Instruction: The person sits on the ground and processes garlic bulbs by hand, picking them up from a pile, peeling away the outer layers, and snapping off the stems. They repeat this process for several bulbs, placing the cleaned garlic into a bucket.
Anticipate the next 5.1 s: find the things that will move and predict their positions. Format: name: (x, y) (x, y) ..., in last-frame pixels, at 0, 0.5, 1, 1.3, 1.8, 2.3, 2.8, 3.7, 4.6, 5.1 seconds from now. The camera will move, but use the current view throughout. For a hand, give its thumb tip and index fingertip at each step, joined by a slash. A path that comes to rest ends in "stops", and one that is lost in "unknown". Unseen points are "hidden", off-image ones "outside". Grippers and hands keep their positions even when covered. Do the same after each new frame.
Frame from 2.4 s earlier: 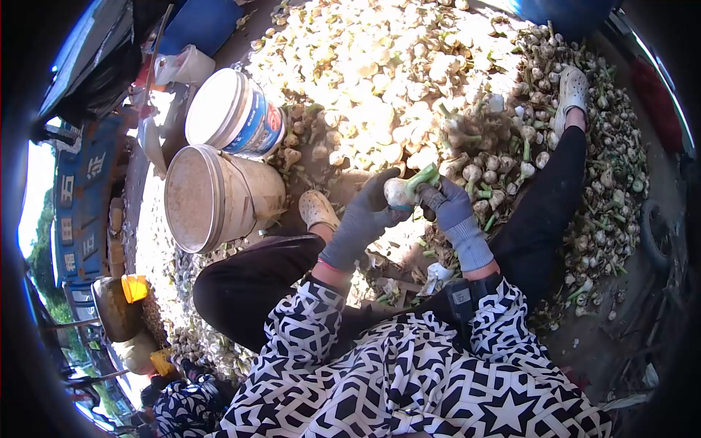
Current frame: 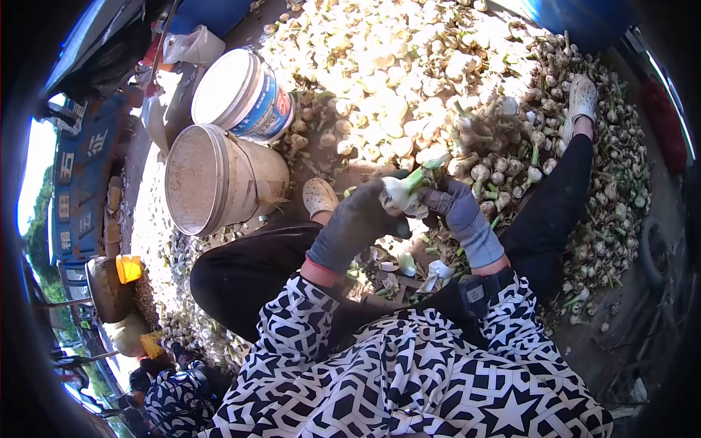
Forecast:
garlic bulb with green stem: (399, 195) (397, 209) (365, 221) (375, 231) (370, 222) (351, 221) (376, 209) (263, 179) hidden hidden
garlic bulb with green stem: hidden hidden hidden hidden hidden hidden hidden (356, 194) (361, 182) (365, 207)
left hand: (401, 222)/(399, 182) (406, 208)/(405, 201) (339, 191)/(364, 204) (370, 203)/(398, 196) (380, 219)/(379, 192) (365, 202)/(361, 182) (374, 200)/(384, 188) (239, 183)/(264, 160) (373, 200)/(352, 159) (361, 202)/(363, 185)
right hand: (421, 193)/(414, 185) (420, 203)/(397, 194) (403, 266)/(410, 254) (394, 210)/(388, 228) (386, 214)/(380, 234) (391, 251)/(395, 256) (374, 230)/(394, 226) (363, 253)/(362, 251) (364, 167)/(363, 168) (385, 207)/(374, 214)

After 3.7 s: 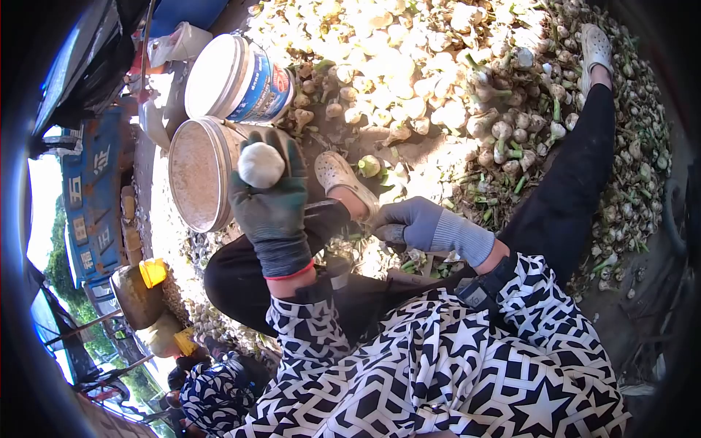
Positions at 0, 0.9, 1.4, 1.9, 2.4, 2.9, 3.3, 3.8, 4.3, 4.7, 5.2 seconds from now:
garlic bulb with green stem: (369, 166) (373, 152) (380, 181) (390, 195) (320, 179) (354, 170) (365, 164) (350, 158) (323, 165) (199, 167) hidden
left hand: (235, 175)/(259, 144) (388, 171)/(359, 128) (375, 176)/(376, 156) (387, 194)/(397, 176) (307, 150)/(330, 138) (320, 150)/(349, 131) (350, 156)/(363, 134) (316, 149)/(342, 142) (297, 160)/(315, 147) (245, 165)/(283, 138) (393, 153)/(363, 130)
right hand: (383, 232)/(382, 229) (374, 135)/(374, 137) (403, 181)/(391, 189) (466, 181)/(442, 188) (471, 309)/(449, 275) (414, 274)/(405, 267) (390, 168)/(392, 148) (407, 247)/(415, 227) (431, 190)/(431, 188) (393, 163)/(395, 155) (380, 126)/(379, 127)

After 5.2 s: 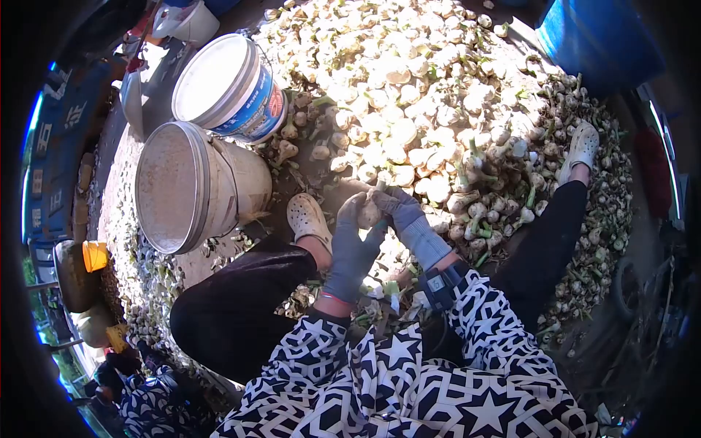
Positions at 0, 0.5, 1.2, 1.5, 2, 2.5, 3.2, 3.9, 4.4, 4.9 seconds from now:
garlic bulb with green stem: (370, 209) (394, 246) (429, 338) (424, 339) (376, 298) (380, 332) (244, 230) hidden hidden hidden
garlic bulb with green stem: hidden hidden hidden hidden hidden hidden hidden (401, 182) (396, 255) (402, 290)
left hand: (386, 227)/(360, 196) (410, 276)/(397, 231) (450, 338)/(442, 316) (449, 340)/(457, 321) (369, 283)/(392, 258) (365, 293)/(410, 283) (221, 226)/(244, 190) (377, 216)/(354, 190) (403, 286)/(395, 233) (391, 277)/(394, 251)
right hand: (377, 196)/(375, 195) (423, 238)/(414, 238) (456, 327)/(429, 322) (508, 298)/(485, 301) (403, 305)/(409, 296) (403, 320)/(404, 317) (389, 312)/(372, 299) (394, 179)/(398, 183) (425, 247)/(415, 236) (437, 288)/(397, 279)

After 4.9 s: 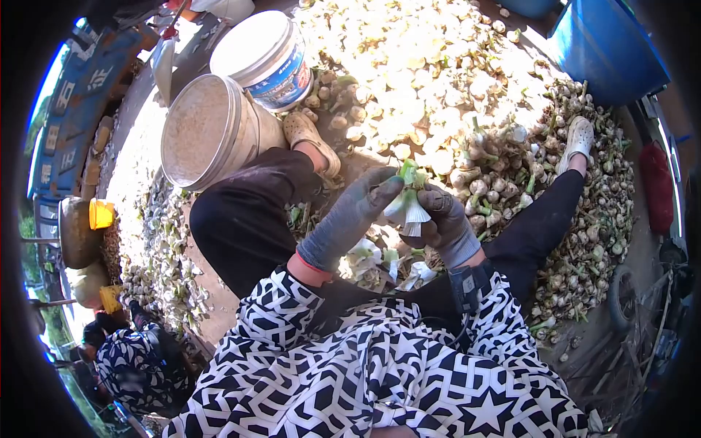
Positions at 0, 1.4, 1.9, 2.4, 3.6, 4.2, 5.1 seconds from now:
garlic bulb with green stem: (402, 201) (372, 167) (351, 165) (364, 169) (256, 128) hidden hidden
garlic bulb with green stem: hidden hidden (381, 174) (381, 174) (381, 174) (370, 163) (381, 201)
left hand: (394, 185)/(398, 173) (354, 159)/(355, 148) (338, 155)/(338, 152) (345, 157)/(344, 151) (233, 145)/(266, 126) (374, 172)/(365, 158) (365, 189)/(371, 177)
right hand: (434, 198)/(398, 187) (373, 178)/(384, 180) (398, 196)/(395, 195) (391, 194)/(388, 191) (380, 245)/(385, 242) (380, 172)/(379, 156) (411, 200)/(393, 193)

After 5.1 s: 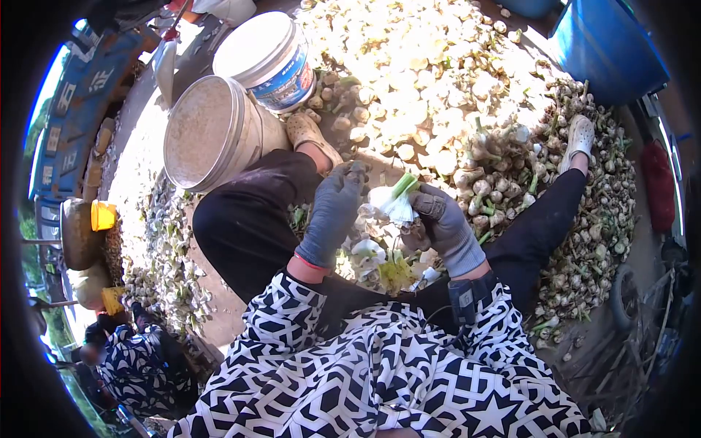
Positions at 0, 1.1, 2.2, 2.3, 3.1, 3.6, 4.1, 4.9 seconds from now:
garlic bulb with green stem: (388, 200) (361, 206) hidden hidden hidden hidden hidden hidden
garlic bulb with green stem: hidden hidden (401, 169) (384, 159) (402, 209) (395, 211) (350, 180) hidden
left hand: (371, 189)/(377, 177) (356, 179)/(384, 168) (385, 174)/(371, 158) (391, 180)/(374, 149) (416, 218)/(416, 187) (399, 203)/(397, 184) (338, 151)/(372, 131) (368, 149)/(358, 140)
right hand: (418, 200)/(399, 193) (411, 248)/(412, 210) (401, 167)/(398, 160) (395, 162)/(388, 155) (427, 216)/(412, 210) (414, 213)/(391, 206) (457, 312)/(434, 311) (402, 146)/(402, 146)

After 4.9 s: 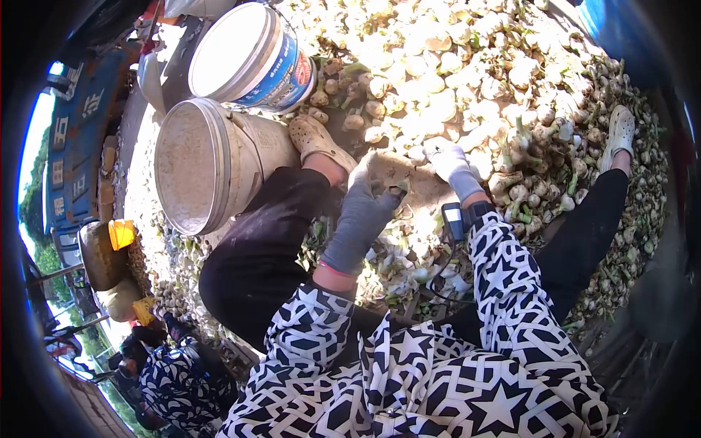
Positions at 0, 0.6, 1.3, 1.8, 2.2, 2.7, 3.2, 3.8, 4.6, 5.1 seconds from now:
garlic bulb with green stem: (434, 149) (447, 255) (428, 325) (428, 303) (367, 303) (207, 106) hidden hidden hidden hidden
garlic bulb with green stem: hidden hidden hidden hidden hidden hidden (406, 144) (420, 271) (384, 296) (208, 48)
left hand: (388, 182)/(374, 163) (449, 287)/(444, 237) (441, 316)/(451, 292) (433, 287)/(447, 270) (326, 282)/(380, 233) (169, 154)/(231, 104) (383, 169)/(359, 140) (425, 284)/(420, 234) (386, 264)/(412, 252) (162, 109)/(233, 71)
right hand: (428, 153)/(428, 151) (473, 251)/(464, 248) (503, 333)/(467, 335) (433, 328)/(443, 293) (485, 339)/(474, 336) (425, 279)/(433, 273) (403, 143)/(404, 140) (458, 283)/(445, 273) (499, 367)/(473, 360) (448, 290)/(442, 272)

